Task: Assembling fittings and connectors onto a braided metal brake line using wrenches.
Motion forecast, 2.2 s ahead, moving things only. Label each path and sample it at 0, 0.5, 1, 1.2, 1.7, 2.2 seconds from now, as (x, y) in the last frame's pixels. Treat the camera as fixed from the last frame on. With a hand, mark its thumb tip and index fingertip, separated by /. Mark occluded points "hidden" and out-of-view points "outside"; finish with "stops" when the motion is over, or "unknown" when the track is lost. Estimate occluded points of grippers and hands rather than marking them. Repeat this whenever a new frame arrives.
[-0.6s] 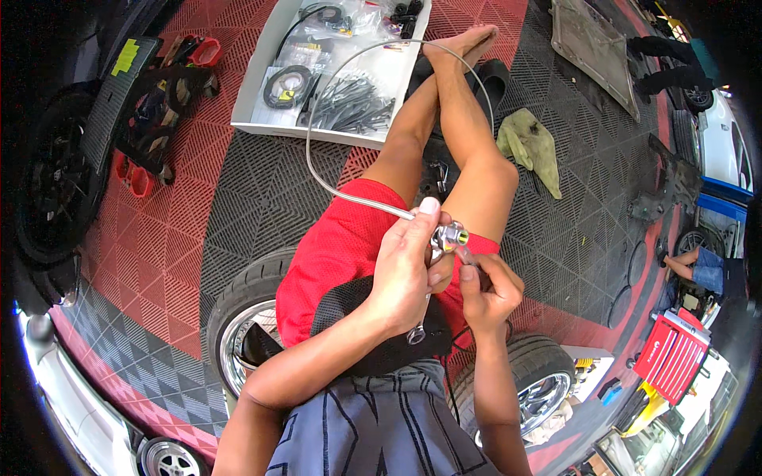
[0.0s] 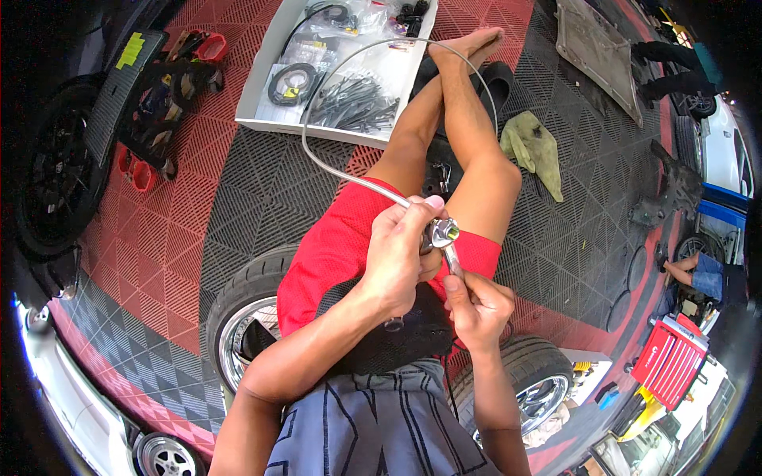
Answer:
braided metal brake line with fitting: (306, 117) (303, 118) (304, 118) (308, 117) (309, 111) (320, 105)
silver combination wrench: (456, 269) (447, 273) (450, 269) (494, 272) (494, 201) (537, 202)
silver combination wrench: (410, 283) (403, 287) (409, 288) (403, 274) (413, 282) (372, 236)
left hand: (427, 198)/(439, 221) (426, 204)/(435, 229) (419, 198)/(433, 224) (412, 195)/(428, 218) (440, 225)/(457, 238) (455, 229)/(457, 195)
right hand: (448, 277)/(451, 280) (438, 283)/(436, 291) (442, 279)/(447, 297) (472, 281)/(484, 295) (473, 229)/(468, 221) (522, 217)/(511, 216)

